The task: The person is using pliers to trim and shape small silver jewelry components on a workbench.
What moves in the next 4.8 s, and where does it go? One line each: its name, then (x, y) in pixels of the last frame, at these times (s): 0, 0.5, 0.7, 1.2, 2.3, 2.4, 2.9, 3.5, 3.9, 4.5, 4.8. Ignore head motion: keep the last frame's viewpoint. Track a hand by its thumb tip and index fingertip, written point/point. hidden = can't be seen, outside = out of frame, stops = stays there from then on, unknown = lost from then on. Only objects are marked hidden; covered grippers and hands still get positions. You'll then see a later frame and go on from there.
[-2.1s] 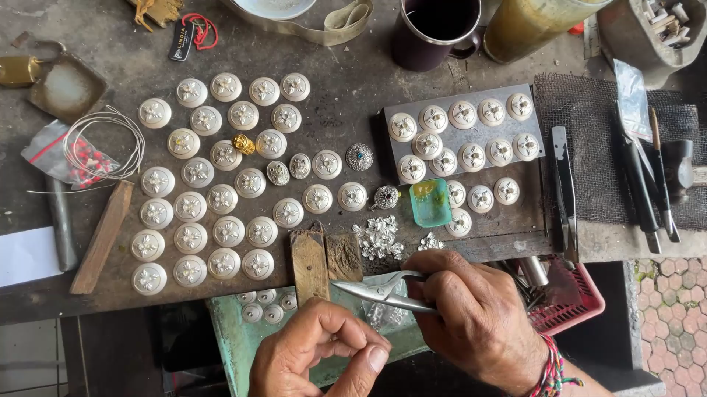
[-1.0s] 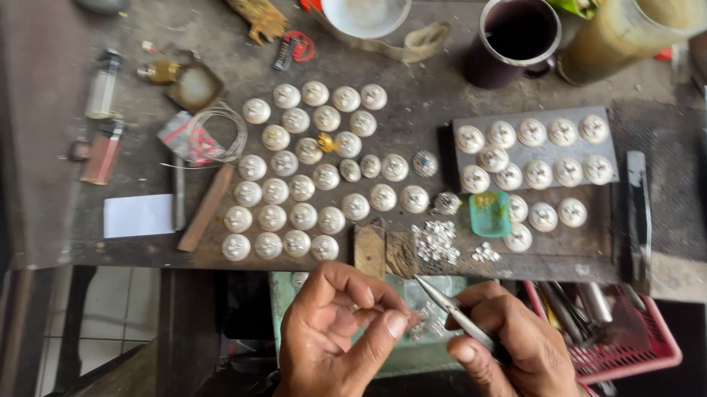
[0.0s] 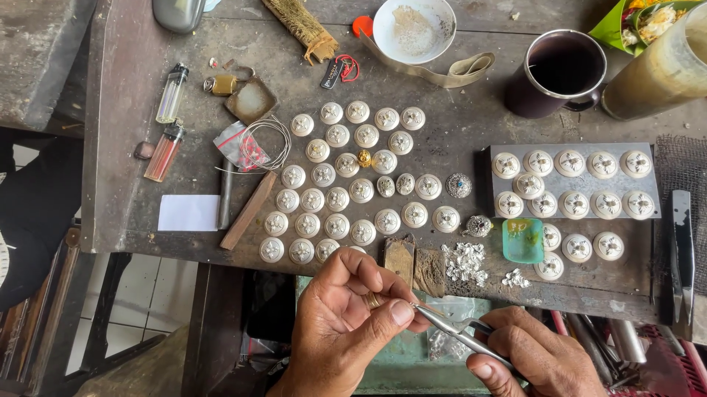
steel needle-nose pliers: (461, 335) (457, 339) (457, 342) (457, 340) (459, 345) (459, 346) (467, 350) outside outside outside outside
tiny silver component: (414, 305) (410, 313) (409, 317) (410, 317) (413, 322) (413, 325) (420, 331) hidden hidden hidden hidden
left hand: (406, 309)/(376, 293) (403, 309)/(375, 297) (398, 308)/(378, 298) (402, 312)/(374, 297) (406, 315)/(373, 299) (409, 318)/(374, 300) (412, 321)/(382, 304) (468, 340)/(464, 348) (549, 335)/(563, 343) (555, 361)/(559, 378) (460, 362)/(473, 366)
right hand: (474, 360)/(484, 350) (478, 368)/(487, 349) (481, 373)/(492, 356) (478, 370)/(488, 351) (479, 370)/(494, 354) (480, 370)/(493, 354) (486, 373)/(517, 375) outside outside outside outside

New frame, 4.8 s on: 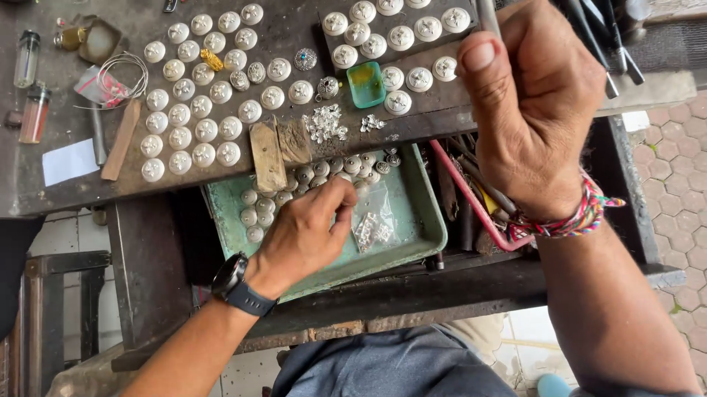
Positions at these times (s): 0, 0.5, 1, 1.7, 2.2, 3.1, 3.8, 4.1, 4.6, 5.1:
steel needle-nose pliers: (487, 20) (464, 17) outside (372, 122) (360, 145) (359, 177) (316, 155) (314, 164) (316, 168) (318, 170)
tiny silver component: hidden hidden hidden hidden hidden (305, 179) (214, 130) (223, 136) (225, 139) (226, 143)
left hand: (344, 211)/(349, 205) (343, 202)/(369, 205) (355, 216)/(383, 187) (215, 142)/(193, 146) (259, 173)/(239, 174) (301, 181)/(268, 175) (203, 131)/(175, 133) (213, 135)/(182, 137) (216, 141)/(186, 140) (217, 142)/(186, 138)
right hand: (482, 38)/(494, 85) (465, 45)/(478, 87) (476, 41)/(481, 82) (329, 157)/(372, 175) (309, 171)/(346, 200) (318, 176)/(305, 171) (323, 176)/(343, 173) (323, 186)/(343, 179) (326, 188)/(350, 184) (328, 188)/(351, 187)

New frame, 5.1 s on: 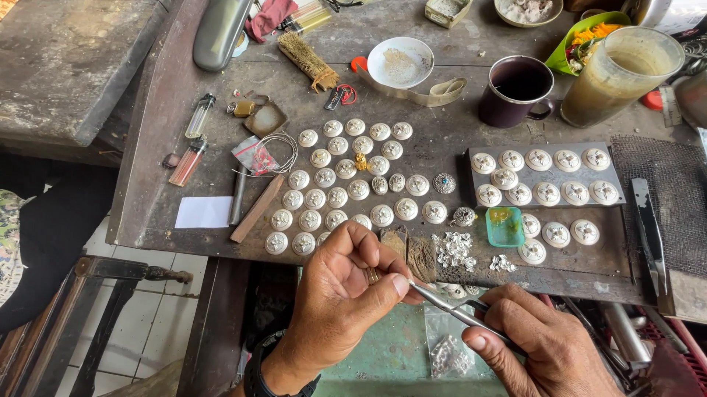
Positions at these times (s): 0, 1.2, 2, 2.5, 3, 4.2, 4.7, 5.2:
steel needle-nose pliers: (458, 311) (463, 320) (688, 253) outside (526, 288) (474, 293) (523, 330) (530, 364)
left hand: (402, 280)/(371, 265) (407, 288)/(373, 268) (494, 292)/(497, 291) (525, 266)/(532, 269) (461, 296)/(453, 300) (445, 298)/(438, 296) (457, 317)/(435, 306) (462, 331)/(431, 310)
right hand: (473, 339)/(490, 340) (478, 344)/(500, 345) (703, 294)/(667, 311) outside/(697, 328) (514, 304)/(520, 282) (493, 308)/(508, 312) (487, 322)/(502, 322) (478, 342)/(510, 374)

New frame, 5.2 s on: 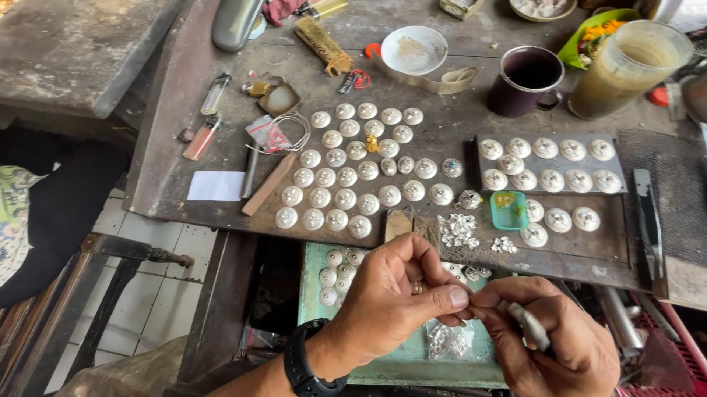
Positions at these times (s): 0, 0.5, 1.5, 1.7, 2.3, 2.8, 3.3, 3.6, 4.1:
steel needle-nose pliers: (529, 324) (546, 323) (544, 323) (540, 329) (466, 276) (464, 279) (465, 282) (464, 289) (468, 294)
tiny silver component: (470, 301) (477, 300) (484, 302) (481, 300) (429, 245) (429, 249) (428, 252) (430, 260) (432, 268)
left hand: (465, 296)/(436, 277) (463, 293)/(436, 279) (472, 301)/(449, 292) (470, 299)/(441, 287) (417, 244)/(399, 241) (418, 249)/(396, 243) (420, 248)/(392, 242) (420, 251)/(386, 242) (424, 261)/(385, 247)
right hand: (481, 305)/(509, 333) (484, 309)/(540, 335) (495, 306)/(543, 336) (493, 309)/(540, 339) (484, 310)/(490, 303) (481, 309)/(494, 308) (480, 310)/(496, 310) (482, 316)/(498, 313) (483, 318)/(504, 324)

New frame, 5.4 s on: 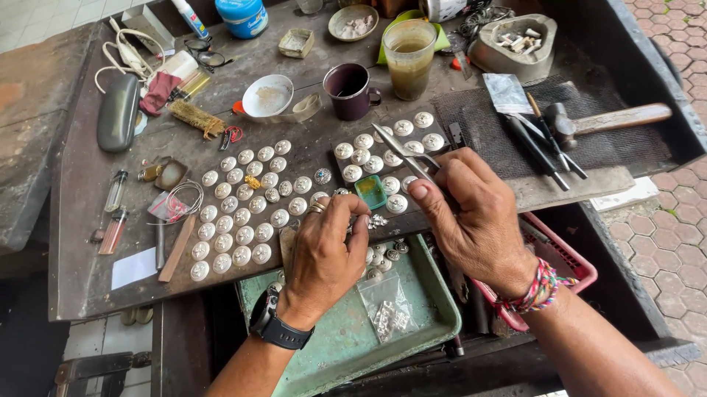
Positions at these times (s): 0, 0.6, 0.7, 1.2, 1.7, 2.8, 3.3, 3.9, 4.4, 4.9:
steel needle-nose pliers: (418, 165) (390, 180) (389, 180) (383, 185) (382, 188) (382, 191) (381, 191) (383, 216) (343, 285) (361, 262)
left hand: (362, 218)/(365, 215) (328, 222)/(341, 220) (332, 220)/(348, 217) (346, 218)/(351, 216) (352, 217)/(347, 216) (344, 227)/(348, 222) (349, 233)/(354, 233) (351, 245)/(337, 235) (339, 280)/(320, 268) (339, 279)/(317, 275)
right hand: (418, 185)/(442, 201) (395, 205)/(415, 210) (394, 205)/(417, 212) (392, 210)/(412, 215) (389, 212)/(412, 219) (389, 215)/(412, 220) (389, 216)/(412, 220) (360, 249)/(397, 244) (340, 282)/(368, 283) (351, 275)/(347, 284)

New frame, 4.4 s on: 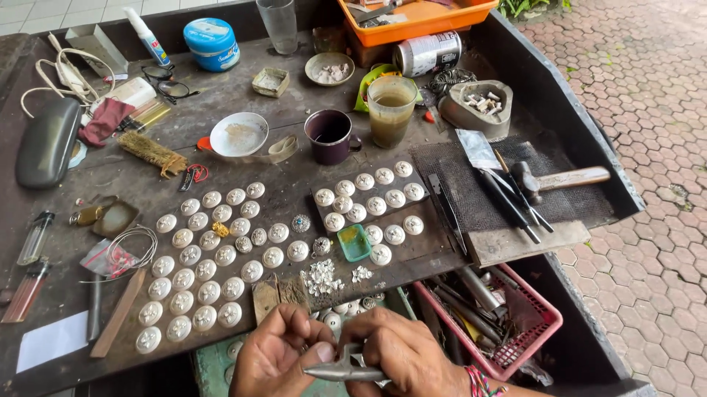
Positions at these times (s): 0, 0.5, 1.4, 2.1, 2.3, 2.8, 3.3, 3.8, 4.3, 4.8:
steel needle-nose pliers: (351, 372) (365, 338) (322, 337) (324, 338) (325, 339) (327, 341) (330, 346) (318, 334) (408, 244) (408, 242)
tiny silver component: hidden hidden (249, 333) (251, 334) (253, 336) (255, 338) (257, 348) hidden hidden hidden
left hand: (326, 348)/(304, 335) (330, 349)/(303, 346) (236, 333)/(209, 337) (240, 336)/(211, 337) (239, 335)/(212, 333) (244, 335)/(211, 337) (246, 343)/(215, 336) (246, 331)/(218, 329) (350, 289)/(345, 285) (338, 286)/(344, 279)
right hand: (350, 369)/(377, 366) (351, 352)/(352, 368) (333, 361)/(343, 342) (336, 359)/(351, 346) (336, 362)/(351, 351) (337, 362)/(354, 351) (342, 363)/(363, 353) (339, 350)/(357, 347) (420, 271)/(434, 288) (423, 272)/(436, 287)

